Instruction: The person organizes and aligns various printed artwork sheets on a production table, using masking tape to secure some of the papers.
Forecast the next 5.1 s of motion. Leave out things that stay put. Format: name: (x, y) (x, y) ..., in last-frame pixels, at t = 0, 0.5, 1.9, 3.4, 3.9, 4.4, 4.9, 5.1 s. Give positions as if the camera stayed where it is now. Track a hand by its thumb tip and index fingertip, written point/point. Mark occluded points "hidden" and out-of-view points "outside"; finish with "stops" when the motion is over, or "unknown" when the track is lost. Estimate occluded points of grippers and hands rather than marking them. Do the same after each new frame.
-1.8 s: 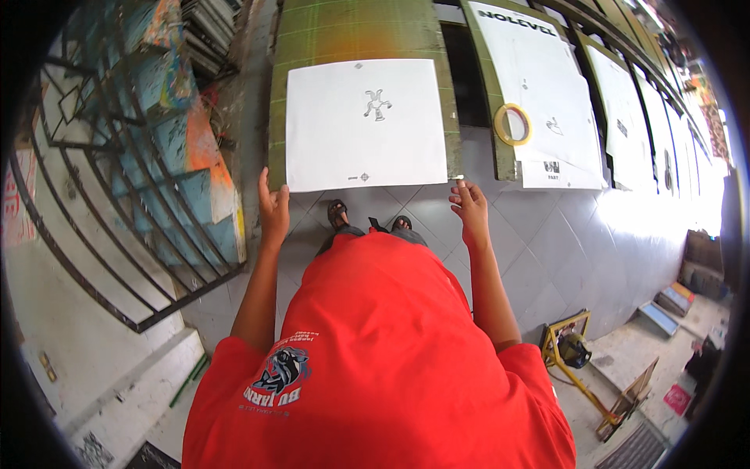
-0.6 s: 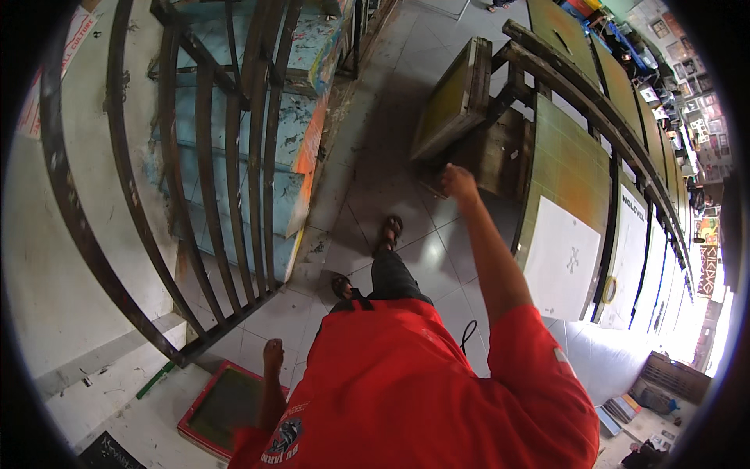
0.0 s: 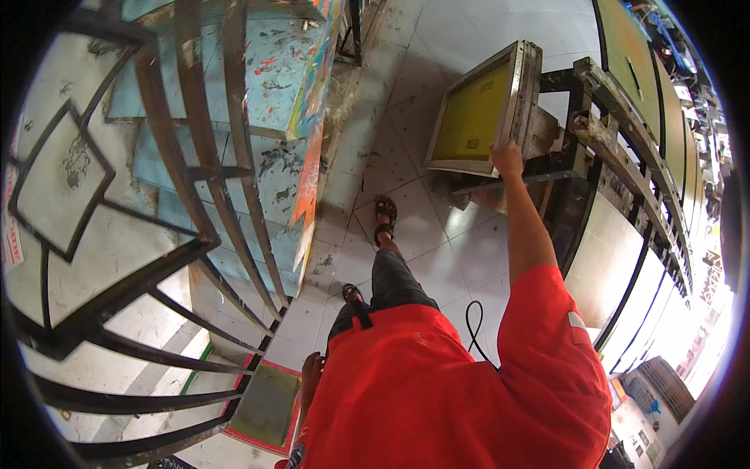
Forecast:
silver metal screen frame: (473, 114) (473, 106) (462, 84) (435, 85) (431, 93) (432, 104) (452, 115) (460, 118)
maroon screen frame with pale green mesh: (521, 100) (521, 100) (521, 100) (480, 96) (483, 115) (504, 198) (513, 282) (508, 294)
left hand: (320, 358)/(316, 351) (306, 342)/(306, 338) (352, 212)/(342, 200) (429, 121)/(415, 115) (424, 121)/(411, 114) (428, 117)/(418, 109) (462, 121)/(451, 113) (474, 125)/(465, 119)
right hand: (491, 144)/(511, 142) (487, 149)/(502, 138) (442, 137)/(464, 125) (493, 132)/(515, 134) (503, 173)/(515, 179) (526, 297)/(536, 293) (500, 394)/(511, 388) (486, 402)/(497, 397)

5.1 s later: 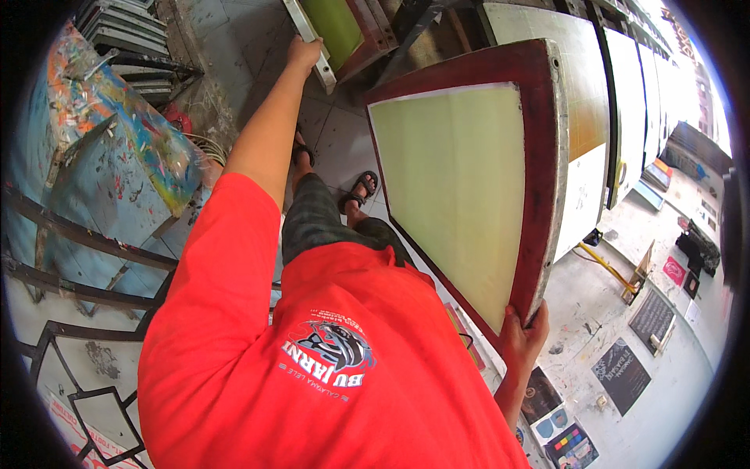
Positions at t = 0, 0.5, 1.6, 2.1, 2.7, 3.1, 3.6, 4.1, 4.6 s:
silver metal screen frame: (309, 40) (281, 31) (283, 39) (283, 43) (286, 41) (289, 38) (301, 26) (311, 35) (311, 35)
maroon screen frame with pale green mesh: (459, 190) (433, 167) (338, 38) (325, 6) (317, 6) (320, 2) (334, 30) (334, 30) hidden
left hand: (320, 37)/(310, 38) (294, 53)/(277, 52) (295, 66)/(278, 66) (292, 71)/(284, 68) (309, 65)/(290, 65) (315, 60)/(299, 57) (329, 40)/(315, 40) (324, 31)/(311, 35) (319, 64)/(303, 73)
right hand: (510, 308)/(521, 295) (494, 287)/(504, 272) (383, 79)/(403, 71) (351, 31)/(367, 24) (339, 33)/(353, 22) (355, 45)/(351, 25) (359, 86)/(368, 66) (429, 269)/(437, 263) (441, 316)/(443, 314)

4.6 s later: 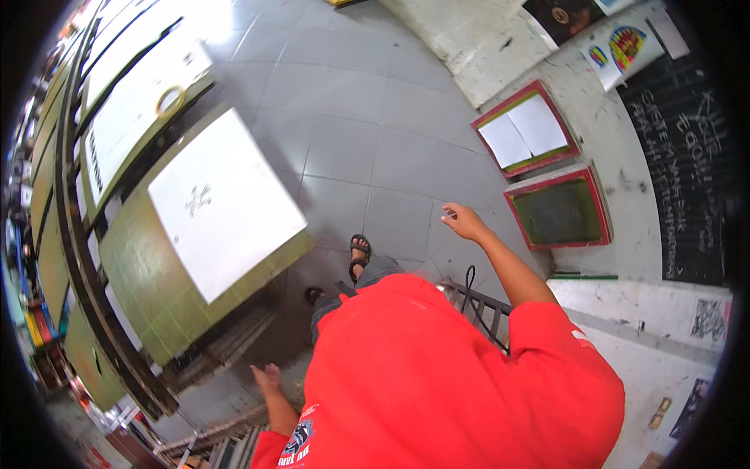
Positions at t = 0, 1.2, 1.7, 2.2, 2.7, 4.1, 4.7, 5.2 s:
red screen frame with yellow mesh: (524, 130) (527, 126) (522, 129) (516, 126) (473, 88) (426, 158) (418, 155) (415, 156)
white paper sheet with small printed marks: (539, 124) (536, 124) (533, 126) (523, 120) (494, 78) (426, 94) (414, 100) (397, 114)
white paper sheet: (505, 141) (504, 130) (502, 132) (499, 141) (467, 128) (516, 207) (501, 209) (494, 210)
left hand: (245, 365)/(257, 365) (421, 215)/(416, 222) (439, 185)/(434, 193) (453, 144)/(444, 156) (449, 119)/(410, 107) (461, 165)/(447, 208) (413, 168)/(405, 208) (391, 163)/(401, 201)
right hand: (440, 222)/(442, 211) (553, 131)/(559, 124) (548, 133)/(553, 127) (545, 121)/(546, 114) (521, 43)/(511, 33) (374, 45)/(367, 40) (372, 46)/(364, 43) (369, 38)/(366, 38)

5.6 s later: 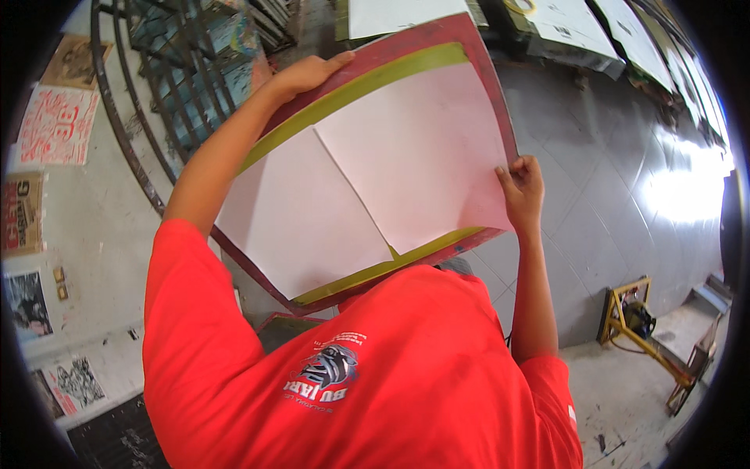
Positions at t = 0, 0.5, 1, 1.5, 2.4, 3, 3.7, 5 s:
red screen frame with yellow mesh: (357, 176) (358, 173) (359, 172) (362, 171) (291, 117) (288, 97) (294, 97) (229, 83)
white paper sheet with small printed marks: (412, 158) (418, 159) (422, 156) (449, 155) (652, 65) outside (546, 0) outside
white paper sheet: (299, 217) (304, 212) (304, 209) (308, 211) (246, 202) (244, 194) (285, 198) (191, 213)
left hand: (350, 56)/(333, 83) (361, 54)/(343, 81) (367, 53)/(348, 80) (367, 55)/(348, 81) (200, 78)/(201, 104) (156, 86)/(152, 111) (134, 93)/(129, 109) (68, 78)/(69, 105)
right hand: (497, 168)/(512, 167) (499, 180)/(513, 180) (504, 180)/(518, 178) (527, 167)/(545, 154) unknown

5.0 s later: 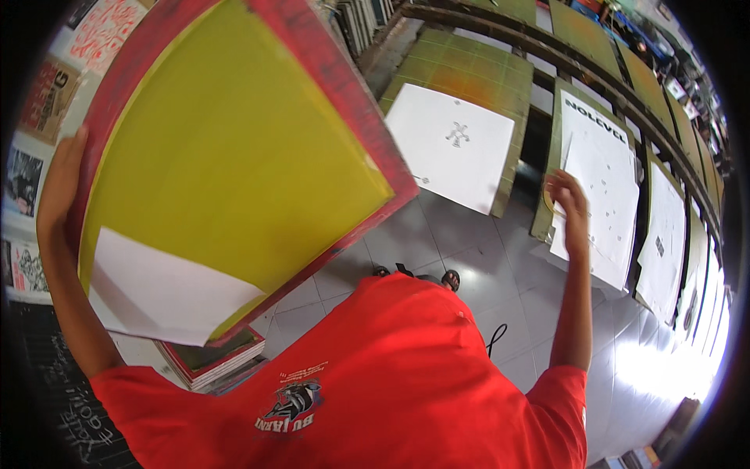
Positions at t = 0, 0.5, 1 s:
red screen frame with yellow mesh: (223, 176) (216, 100) (431, 59)
white paper sheet: (162, 293) (109, 177) (165, 14)
right hand: (562, 188)/(556, 170) (393, 163)/(378, 186) (447, 186)/(405, 185)

